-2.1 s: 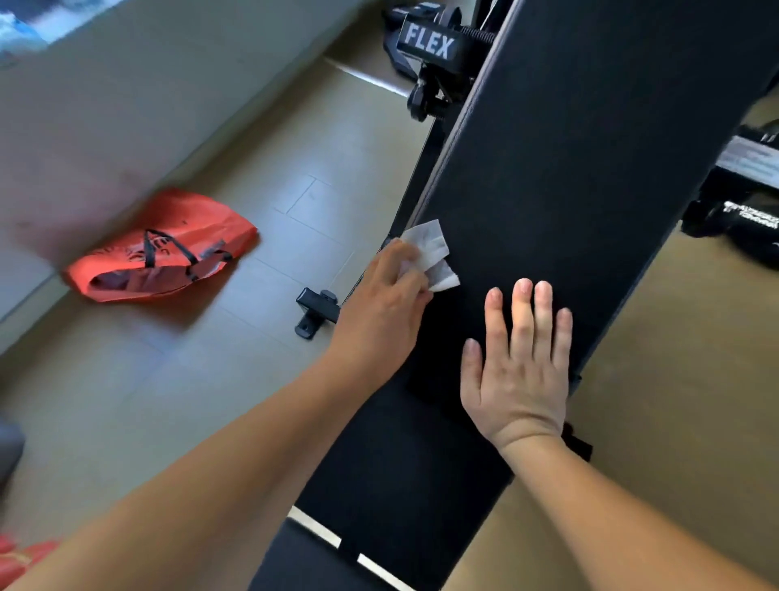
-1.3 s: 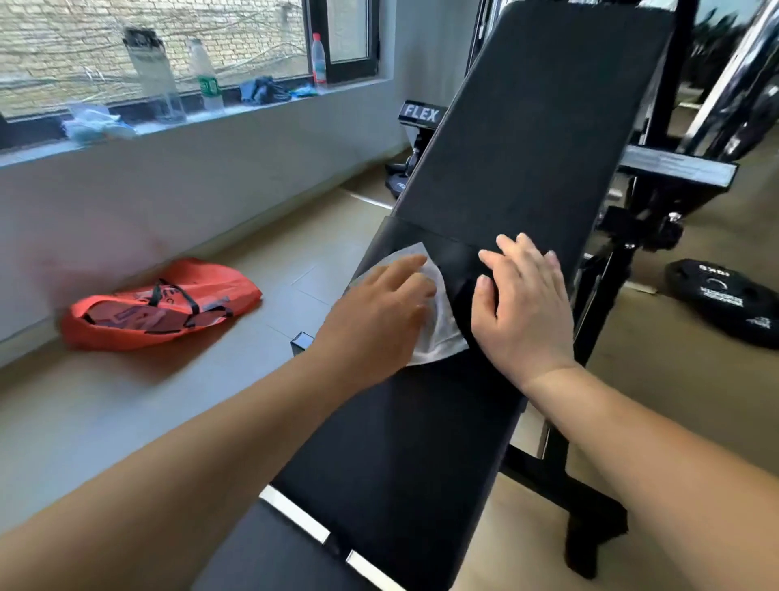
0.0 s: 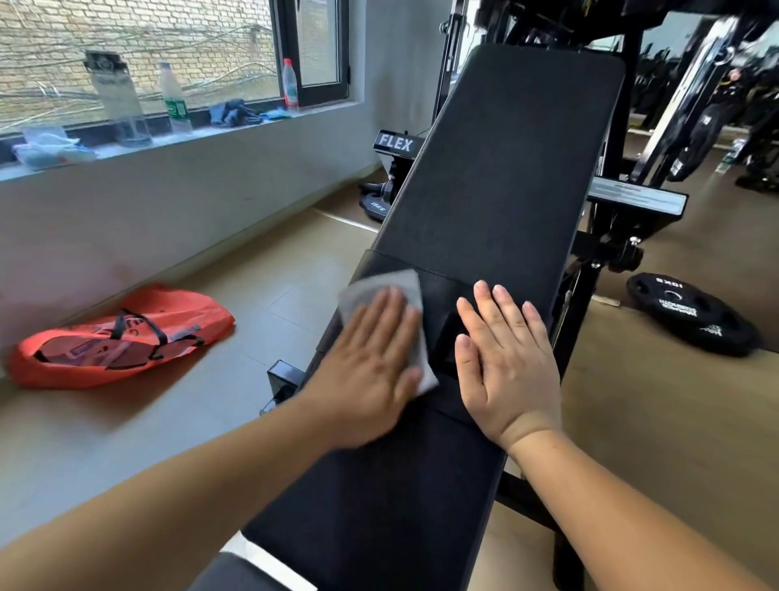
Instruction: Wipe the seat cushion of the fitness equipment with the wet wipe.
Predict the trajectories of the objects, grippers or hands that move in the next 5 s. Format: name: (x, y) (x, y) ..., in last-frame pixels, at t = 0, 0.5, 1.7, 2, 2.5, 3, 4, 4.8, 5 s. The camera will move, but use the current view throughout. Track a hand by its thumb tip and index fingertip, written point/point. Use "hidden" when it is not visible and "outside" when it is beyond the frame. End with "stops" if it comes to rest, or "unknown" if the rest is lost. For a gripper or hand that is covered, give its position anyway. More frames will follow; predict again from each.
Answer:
white wet wipe: (389, 329) (453, 368) (338, 414) (303, 411) (327, 416) (399, 477) (415, 497) (338, 500) (261, 496)
left hand: (419, 363)/(408, 303) (479, 429)/(487, 359) (381, 428)/(338, 377) (345, 425)/(310, 372) (379, 479)/(347, 408) (414, 555)/(418, 465) (387, 584)/(414, 519) outside/(253, 562) outside/(229, 584)
right hand: (466, 334)/(467, 299) (507, 327)/(530, 290) (457, 401)/(453, 357) (441, 413)/(444, 366) (446, 410)/(445, 367) (445, 410)/(445, 366) (417, 511)/(399, 453) (319, 538)/(307, 467) (248, 548)/(234, 485)

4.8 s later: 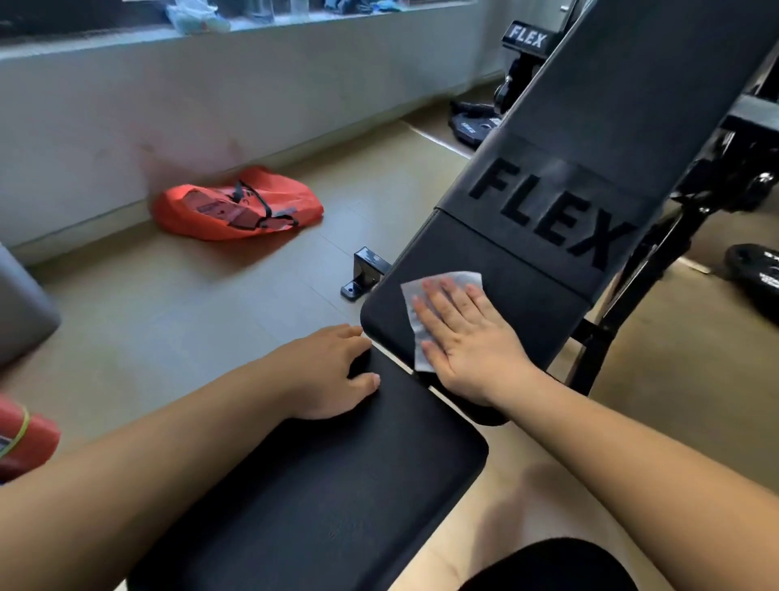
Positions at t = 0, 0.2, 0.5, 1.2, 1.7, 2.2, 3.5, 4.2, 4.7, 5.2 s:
white wet wipe: (442, 314) (384, 301) (506, 371) (492, 351) (402, 359) (310, 388) (371, 435) (220, 491) (279, 454) (326, 491)
left hand: (380, 370)/(378, 336) (365, 361)/(361, 345) (362, 361)/(362, 349) (350, 356)/(358, 350) (286, 402)/(285, 365) (242, 433)/(256, 422) (218, 465)/(251, 409) (129, 457)/(151, 398) (171, 442)/(209, 400) (192, 436)/(239, 404)
right hand: (425, 334)/(421, 288) (374, 329)/(363, 291) (496, 399)/(491, 352) (465, 377)/(465, 330) (389, 312)/(367, 304) (290, 376)/(302, 337) (346, 414)/(348, 370) (185, 470)/(187, 472) (260, 507)/(254, 419) (310, 531)/(303, 443)

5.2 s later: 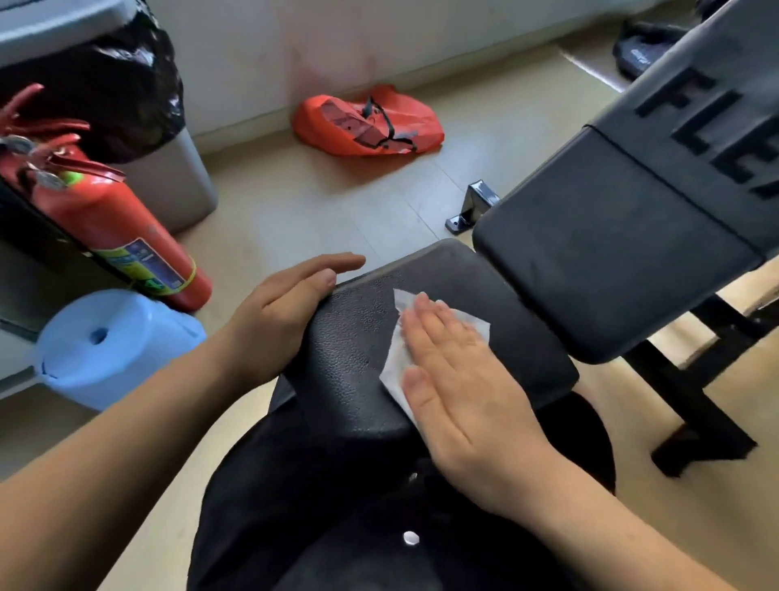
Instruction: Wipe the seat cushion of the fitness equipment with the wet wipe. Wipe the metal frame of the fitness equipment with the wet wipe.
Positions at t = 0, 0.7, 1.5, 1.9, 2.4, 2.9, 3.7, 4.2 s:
white wet wipe: (426, 347) (329, 308) (498, 357) (473, 356) (417, 283) (444, 262) hidden hidden
left hand: (329, 274)/(364, 265) (299, 250)/(313, 237) (392, 246)/(407, 223) (421, 272)/(431, 249) (384, 251)/(402, 228) (394, 257)/(400, 235) unknown
right hand: (412, 367)/(410, 310) (297, 294)/(313, 269) (489, 361)/(481, 308) (455, 360)/(459, 303) (405, 252)/(424, 232) (452, 203)/(429, 242) unknown

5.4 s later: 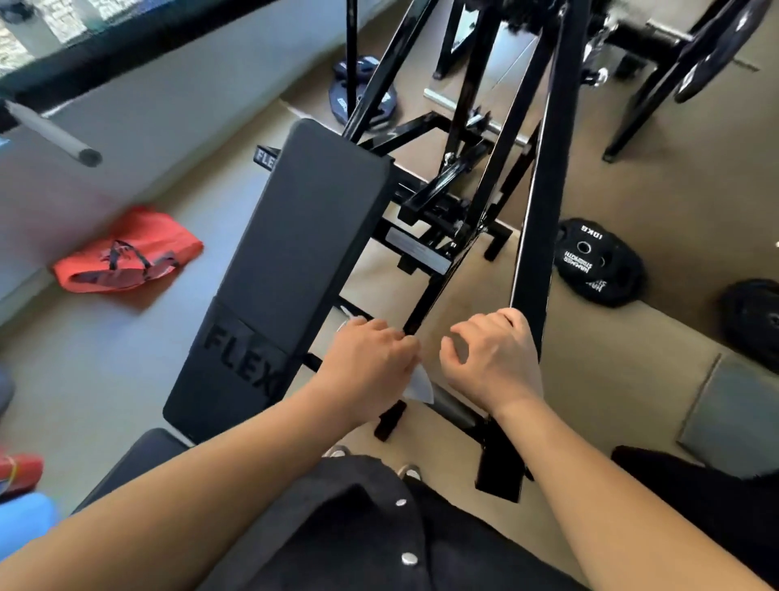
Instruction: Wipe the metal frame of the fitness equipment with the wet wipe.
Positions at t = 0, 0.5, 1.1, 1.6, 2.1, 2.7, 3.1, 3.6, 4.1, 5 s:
white wet wipe: (402, 372) (375, 355) (390, 352) (409, 360) (453, 397) (362, 342) (428, 384) (363, 349) (365, 353) (386, 355)
left hand: (417, 354)/(403, 361) (395, 342)/(375, 348) (403, 409)/(420, 367) (459, 413)/(441, 367) (495, 453)/(495, 407) (416, 358)/(395, 323) (437, 386)/(419, 341) (418, 362)/(378, 321) (422, 368)/(388, 334) (433, 359)/(366, 356)
right hand: (449, 335)/(458, 342) (450, 339)/(464, 353) (452, 332)/(466, 354) (461, 347)/(471, 364) (486, 340)/(468, 329) (464, 348)/(475, 368) (459, 349)/(476, 366) (453, 350)/(471, 360) (434, 344)/(459, 358) (437, 338)/(464, 361)

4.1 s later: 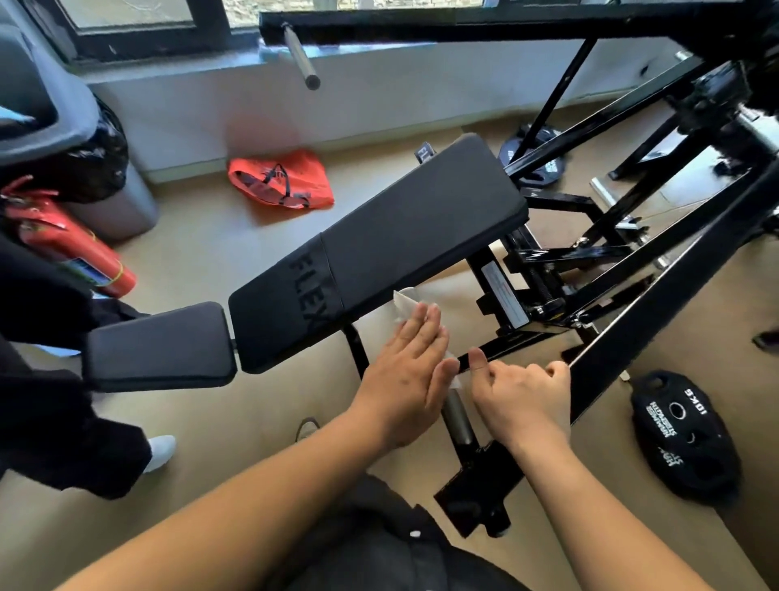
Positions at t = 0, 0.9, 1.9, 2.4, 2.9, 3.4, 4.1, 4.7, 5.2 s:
white wet wipe: (414, 319) (430, 333) (449, 402) (445, 392) (494, 483) (503, 484) (524, 441) (516, 459) (518, 466)
left hand: (454, 358)/(441, 320) (467, 362)/(413, 323) (473, 414)/(426, 374) (458, 392)/(450, 395) (529, 534)/(483, 452) (524, 550)/(496, 465) (558, 489)/(523, 418) (547, 513)/(518, 438) (549, 533)/(525, 451)
right hand: (476, 351)/(488, 389) (481, 348)/(490, 393) (491, 345)/(495, 395) (490, 357)/(490, 395) (483, 384)/(485, 407) (526, 395)/(526, 410) (535, 394)/(508, 383) (534, 395)/(507, 385) (535, 394)/(506, 376)

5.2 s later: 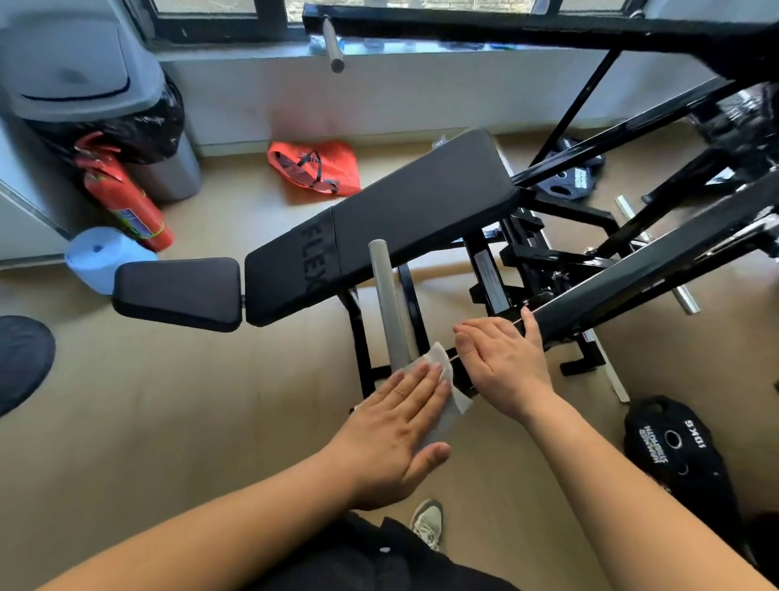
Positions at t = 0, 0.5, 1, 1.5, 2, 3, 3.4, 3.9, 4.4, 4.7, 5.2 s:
white wet wipe: (436, 388) (544, 325) (510, 333) (500, 338) (455, 366) (520, 330) (555, 320) (554, 315) (571, 298) (590, 286) (569, 294)
left hand: (449, 443)/(446, 377) (545, 337)/(545, 305) (569, 324)/(548, 293) (547, 329)/(515, 306) (505, 353)/(462, 338) (564, 354)/(529, 307) (560, 314)/(540, 290) (576, 326)/(564, 288) (585, 307)/(564, 285) (625, 283)/(593, 252) (643, 273)/(613, 251)
right hand: (465, 333)/(453, 327) (552, 296)/(553, 298) (554, 282)/(556, 298) (550, 280)/(556, 297) (552, 279)/(560, 299) (551, 282)/(561, 302) (559, 285)/(541, 269) (589, 263)/(583, 280) (595, 256)/(581, 255) (623, 243)/(610, 244) (620, 245)/(597, 241)

